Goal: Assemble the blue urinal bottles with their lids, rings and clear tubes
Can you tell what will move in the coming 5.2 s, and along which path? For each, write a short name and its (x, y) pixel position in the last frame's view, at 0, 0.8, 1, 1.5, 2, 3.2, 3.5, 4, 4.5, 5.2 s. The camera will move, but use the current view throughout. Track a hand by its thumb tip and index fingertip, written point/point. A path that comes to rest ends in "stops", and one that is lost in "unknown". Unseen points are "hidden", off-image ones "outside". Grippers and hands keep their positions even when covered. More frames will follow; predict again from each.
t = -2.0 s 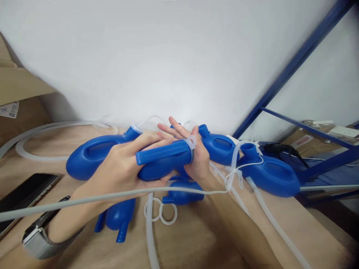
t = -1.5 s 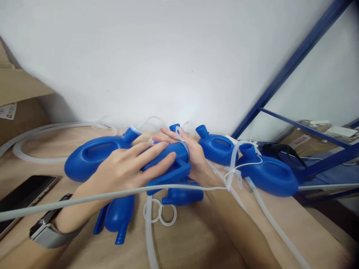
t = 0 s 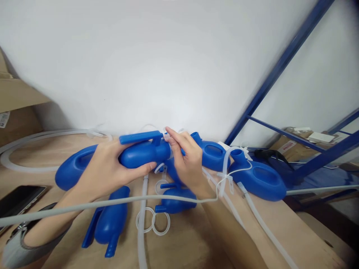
blue urinal cup with handle: (145, 154) (141, 156) (141, 158) (136, 165) (134, 168) (137, 167) (138, 166) (139, 167) (138, 172) (137, 163)
translucent lid with strap: (169, 146) (164, 149) (166, 151) (167, 164) (164, 173) (165, 173) (166, 171) (167, 173) (167, 180) (165, 168)
left hand: (156, 158)/(153, 136) (148, 161)/(152, 142) (147, 161)/(148, 149) (145, 173)/(147, 155) (139, 178)/(146, 150) (143, 176)/(147, 155) (144, 176)/(148, 154) (144, 176)/(150, 154) (136, 180)/(144, 156) (143, 170)/(150, 147)
right hand: (171, 140)/(161, 124) (160, 147)/(154, 134) (163, 145)/(156, 138) (161, 153)/(160, 149) (158, 158)/(153, 156) (156, 157)/(153, 154) (157, 155)/(153, 153) (157, 155)/(154, 152) (155, 158)/(154, 151) (158, 153)/(150, 148)

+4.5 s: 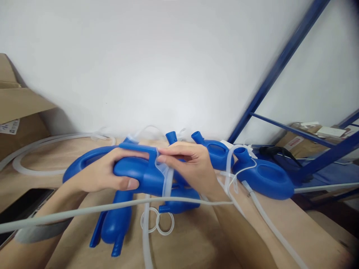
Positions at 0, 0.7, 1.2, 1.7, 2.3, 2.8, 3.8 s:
blue urinal cup with handle: (140, 173) (139, 164) (143, 161) (137, 152) (137, 148) (138, 145) (131, 137)
translucent lid with strap: (168, 180) (166, 168) (165, 146) (160, 137) (158, 129) (160, 124) (151, 115)
left hand: (139, 181)/(146, 157) (145, 171)/(151, 148) (149, 165)/(154, 146) (145, 157)/(147, 137) (145, 154)/(150, 134) (141, 155)/(154, 138) (135, 149)/(155, 141)
right hand: (155, 159)/(155, 152) (159, 153)/(151, 149) (166, 150)/(158, 135) (164, 146)/(161, 128) (168, 144)/(159, 131) (169, 143)/(158, 134) (160, 152)/(153, 145)

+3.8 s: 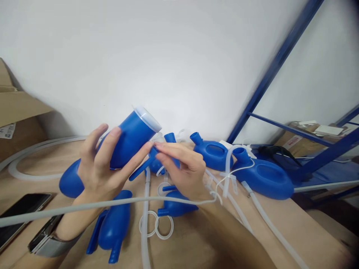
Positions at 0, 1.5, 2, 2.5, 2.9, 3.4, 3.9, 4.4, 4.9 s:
blue urinal cup with handle: (128, 140) (125, 155) (123, 157) (122, 159) (111, 137) (104, 133) (110, 130) (113, 131) (123, 137)
translucent lid with strap: (147, 118) (139, 145) (133, 153) (129, 146) (104, 113) (90, 109) (83, 117) (80, 121) (78, 134)
long clear tube: (144, 228) (144, 228) (144, 228) (144, 228) (144, 228) (149, 239) (186, 215) (191, 214) (187, 213)
left hand: (133, 152)/(151, 144) (144, 165)/(121, 127) unknown
right hand: (157, 155)/(149, 148) (157, 152)/(157, 147) (155, 149)/(152, 142) (154, 150)/(152, 143) (151, 156)/(148, 156) (143, 188)/(146, 184) (153, 162)/(146, 152) (163, 149)/(153, 145) (179, 135)/(175, 150)

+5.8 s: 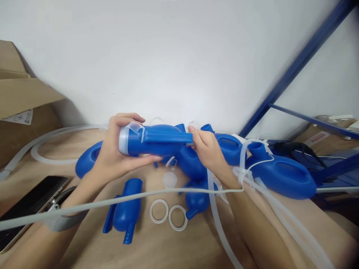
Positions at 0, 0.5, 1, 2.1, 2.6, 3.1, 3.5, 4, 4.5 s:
blue urinal cup with handle: (155, 140) (152, 137) (153, 139) (157, 145) (144, 135) (139, 141) (138, 142) (136, 142) (139, 146)
translucent lid with strap: (124, 140) (127, 134) (130, 136) (132, 148) (118, 131) (113, 132) (108, 132) (101, 131) (107, 127)
long clear tube: (214, 211) (217, 213) (217, 214) (218, 212) (209, 212) (212, 211) (212, 211) (209, 210) (205, 211)
left hand: (162, 160)/(140, 127) (158, 143)/(141, 136) (159, 142)/(145, 145) (153, 157)/(145, 135) (143, 135)/(133, 125) (137, 125)/(134, 131) (134, 136)/(128, 127) (131, 139)/(123, 126) (135, 124)/(126, 130)
right hand: (188, 124)/(193, 146) (182, 132)/(185, 149) (179, 133)/(179, 148) (178, 128)/(182, 148) (169, 140)/(173, 152) (164, 147)/(162, 144) (165, 149)/(162, 147) (168, 149)/(165, 145) (162, 157)/(162, 149)

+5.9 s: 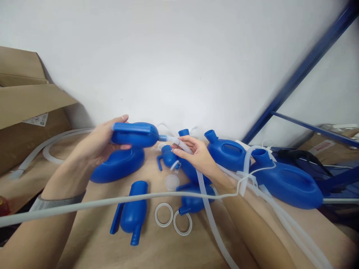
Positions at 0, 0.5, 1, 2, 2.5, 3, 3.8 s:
blue urinal cup with handle: (136, 134) (142, 138) (148, 142) (149, 144) (149, 143) (149, 144) (157, 144)
long clear tube: (208, 211) (211, 213) (212, 214) (212, 215) (210, 215) (209, 216) (209, 219)
left hand: (129, 118)/(129, 125) (137, 122)/(137, 128) (144, 126)/(142, 132) (142, 131)/(144, 133) (143, 125)/(142, 132) (144, 126)/(143, 132) (155, 129)/(148, 131)

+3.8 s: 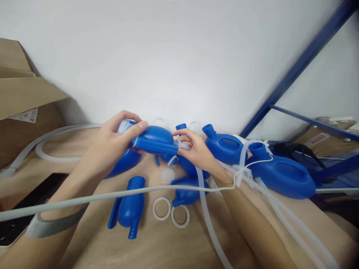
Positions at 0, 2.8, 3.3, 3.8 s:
long clear tube: (205, 211) (187, 227) (192, 208) (192, 263)
right hand: (171, 150)/(172, 136) (223, 144)/(219, 138) (269, 119)/(241, 110) (207, 113)/(200, 98)

